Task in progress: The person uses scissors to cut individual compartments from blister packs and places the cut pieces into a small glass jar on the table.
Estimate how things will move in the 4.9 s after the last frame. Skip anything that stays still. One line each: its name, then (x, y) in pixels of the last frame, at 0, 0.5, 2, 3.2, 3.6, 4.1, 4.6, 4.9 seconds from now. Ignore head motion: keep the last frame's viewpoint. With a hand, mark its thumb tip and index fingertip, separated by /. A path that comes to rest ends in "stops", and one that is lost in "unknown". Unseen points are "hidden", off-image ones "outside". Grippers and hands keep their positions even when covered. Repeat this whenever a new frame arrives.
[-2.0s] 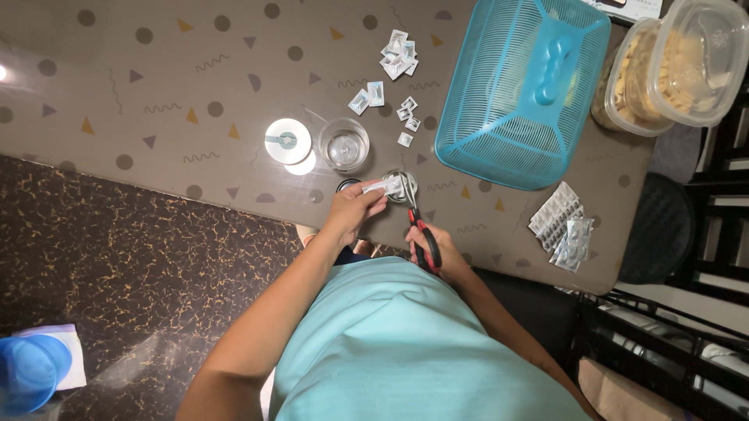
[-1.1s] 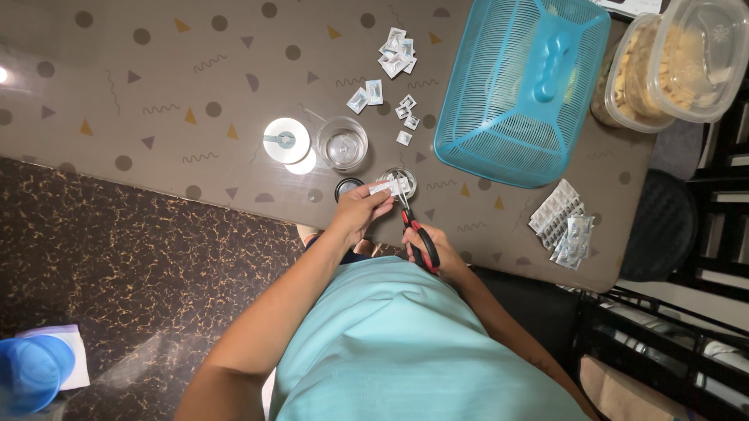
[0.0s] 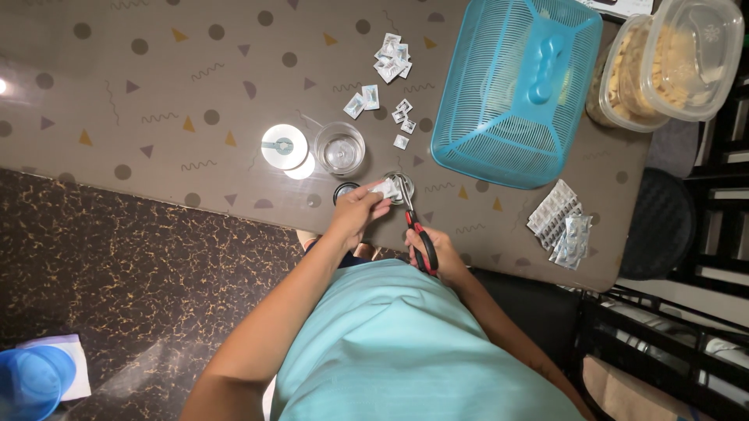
red and black scissors: (414, 226) (410, 227) (429, 222) (514, 283) (564, 302) (561, 276) (487, 275) (454, 261)
silver blister pack: (548, 205) (548, 205) (548, 205) (548, 205) (560, 202) (540, 209) (466, 187) (432, 183)
left hand: (379, 194)/(385, 185) (383, 192)/(384, 188) (389, 197)/(385, 187) (505, 245)/(495, 240) (565, 232)/(551, 214) (536, 216)/(530, 211) (460, 208)/(460, 201) (425, 206)/(424, 199)
right hand: (410, 232)/(408, 244) (406, 235)/(401, 245) (423, 225)/(417, 238) (510, 279)/(493, 282) (558, 304)/(545, 308) (555, 279)/(543, 284) (482, 283)/(473, 282) (449, 269)/(442, 275)

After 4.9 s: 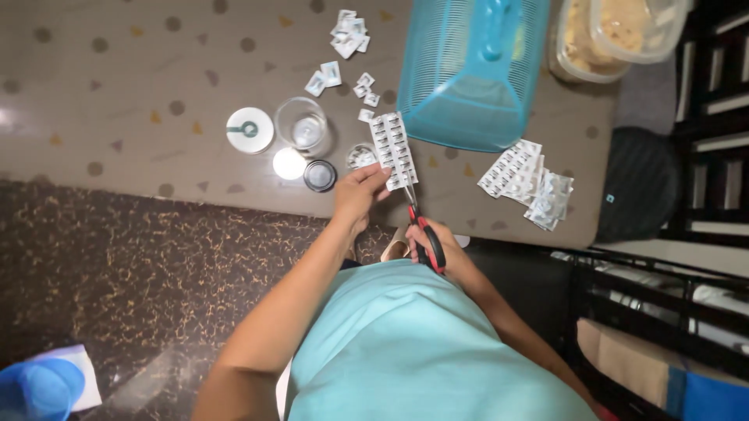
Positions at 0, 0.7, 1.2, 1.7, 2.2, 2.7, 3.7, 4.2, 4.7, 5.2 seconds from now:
red and black scissors: (419, 222) (419, 210) (427, 206) (432, 203) (434, 206) (432, 209) (443, 212) (443, 207) (438, 171) (394, 163)
silver blister pack: (393, 150) (396, 147) (403, 141) (413, 148) (417, 154) (414, 160) (429, 183) (427, 186) (393, 201) (352, 195)
narrow silver blister strip: hidden hidden hidden hidden hidden hidden hidden hidden (422, 200) (417, 183)
left hand: (386, 171)/(387, 166) (390, 167)/(391, 163) (398, 162)/(400, 160) (404, 161)/(407, 164) (408, 168)/(411, 171) (405, 158)/(407, 160) (421, 187)/(421, 191) (425, 185)/(424, 189) (390, 197)/(394, 192) (347, 204)/(334, 177)
right hand: (414, 229)/(409, 237) (417, 216)/(412, 227) (423, 213)/(422, 225) (428, 208)/(425, 222) (427, 207)/(426, 222) (426, 213)/(424, 226) (438, 210)/(431, 225) (437, 207)/(433, 223) (417, 185)/(420, 182) (377, 188)/(382, 175)

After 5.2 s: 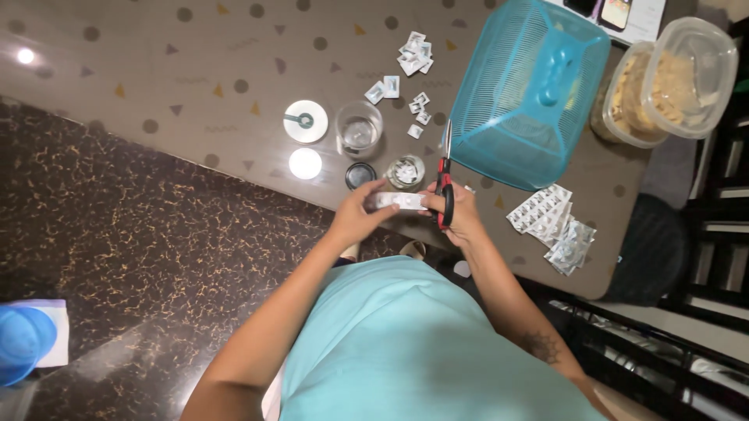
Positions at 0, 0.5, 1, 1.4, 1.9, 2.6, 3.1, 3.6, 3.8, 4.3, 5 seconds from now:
red and black scissors: (446, 179) (440, 183) (432, 218) (432, 210) (431, 210) (430, 212) (431, 210) (431, 208) stops
silver blister pack: (398, 201) (386, 196) (391, 181) (391, 184) (390, 185) (398, 184) (399, 184) (398, 182) stops
left hand: (396, 207)/(388, 181) (369, 200)/(368, 193) (376, 189)/(376, 182) (377, 191)/(376, 185) (379, 191)/(377, 184) (387, 190)/(387, 184) (389, 190)/(389, 184) (390, 189)/(389, 183) (389, 186)/(388, 181) stops
right hand: (425, 199)/(430, 188) (428, 189)/(426, 189) (433, 225)/(425, 233) (430, 214)/(425, 226) (426, 212)/(427, 227) (427, 215)/(424, 230) (430, 214)/(427, 230) (429, 212)/(427, 228) (428, 209)/(427, 226) stops

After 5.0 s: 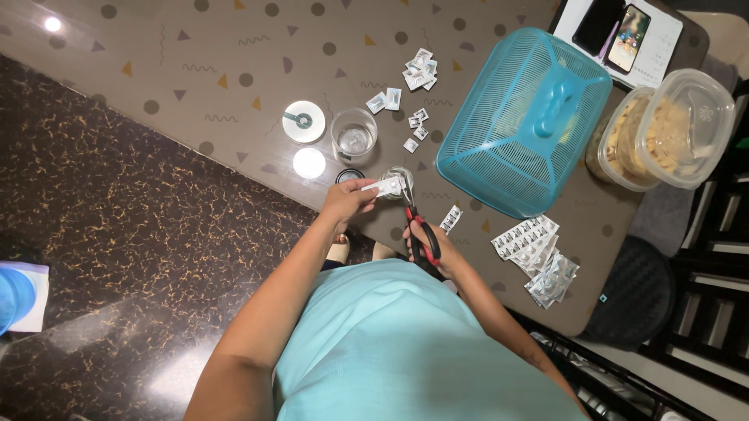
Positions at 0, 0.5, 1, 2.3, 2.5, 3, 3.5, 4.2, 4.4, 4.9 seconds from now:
red and black scissors: (415, 220) (408, 222) (409, 223) (409, 223) (409, 221) (408, 219) (438, 230) (473, 278) (471, 278) (454, 252)
narrow silver blister strip: (449, 221) (449, 221) (449, 221) (449, 221) (449, 221) (449, 221) (449, 221) (449, 229) (448, 225) (420, 245)
left hand: (376, 190)/(376, 185) (383, 193)/(384, 187) (384, 194)/(385, 189) (386, 191)/(375, 175) (386, 193)/(380, 178) (386, 190)/(382, 179) (394, 179)/(393, 171) (448, 243)/(443, 219) (438, 236)/(437, 223) (395, 258)/(412, 244)
right hand: (413, 223)/(406, 237) (405, 226)/(401, 241) (406, 226)/(402, 241) (406, 227)/(401, 240) (406, 226)/(403, 240) (405, 224)/(404, 240) (432, 231)/(427, 247) (469, 279)/(457, 291) (467, 279)/(456, 290) (449, 254)/(441, 269)

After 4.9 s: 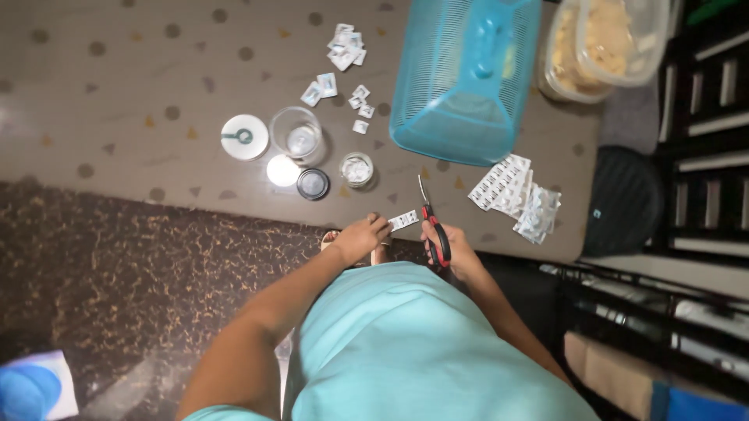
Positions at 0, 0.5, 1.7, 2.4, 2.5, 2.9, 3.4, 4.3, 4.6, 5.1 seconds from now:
red and black scissors: (431, 220) (394, 214) (384, 203) (378, 207) (379, 207) (381, 205) (380, 209) (379, 206) (383, 202) (381, 210)
narrow silver blister strip: (399, 222) (337, 185) (346, 181) (343, 185) (343, 185) (344, 184) (340, 177) (343, 179) (342, 176) (347, 170)
left hand: (379, 242)/(391, 224) (329, 195)/(333, 189) (333, 193)/(337, 186) (340, 192)/(343, 184) (341, 192)/(344, 185) (342, 188)/(345, 181) (344, 181)/(336, 167) (348, 183)/(345, 170) (347, 180)/(344, 172) (342, 176)/(342, 172)
right hand: (426, 224)/(424, 240) (395, 221)/(395, 234) (380, 210)/(388, 224) (377, 213)/(380, 229) (377, 214)/(380, 229) (378, 213)/(385, 227) (379, 215)/(380, 228) (377, 210)/(382, 227) (379, 210)/(386, 224) (379, 217)/(380, 230)

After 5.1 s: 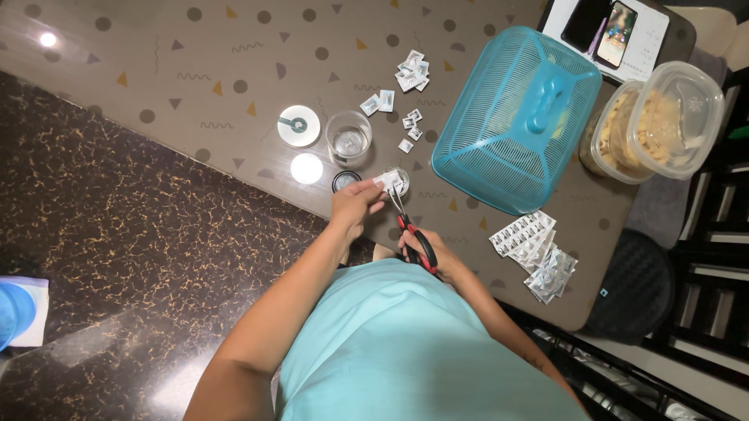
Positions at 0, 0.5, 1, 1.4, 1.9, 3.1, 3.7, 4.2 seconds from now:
red and black scissors: (408, 227) (409, 222) (414, 221) (444, 237) (495, 296) (461, 250) (431, 239) (433, 230)
silver blister pack: (521, 233) (521, 233) (521, 233) (521, 233) (521, 233) (453, 165) (414, 158) (427, 165)
left hand: (379, 186)/(380, 182) (385, 192)/(385, 188) (385, 184)/(385, 182) (394, 184)/(395, 174) (507, 255)/(507, 233) (448, 174)/(454, 174) (408, 179)/(407, 173) (417, 183)/(415, 179)
right hand: (405, 233)/(402, 246) (407, 224)/(403, 241) (408, 226)/(408, 242) (438, 240)/(433, 255) (490, 295)/(476, 303) (456, 256)/(446, 259) (426, 245)/(419, 250) (430, 234)/(422, 242)

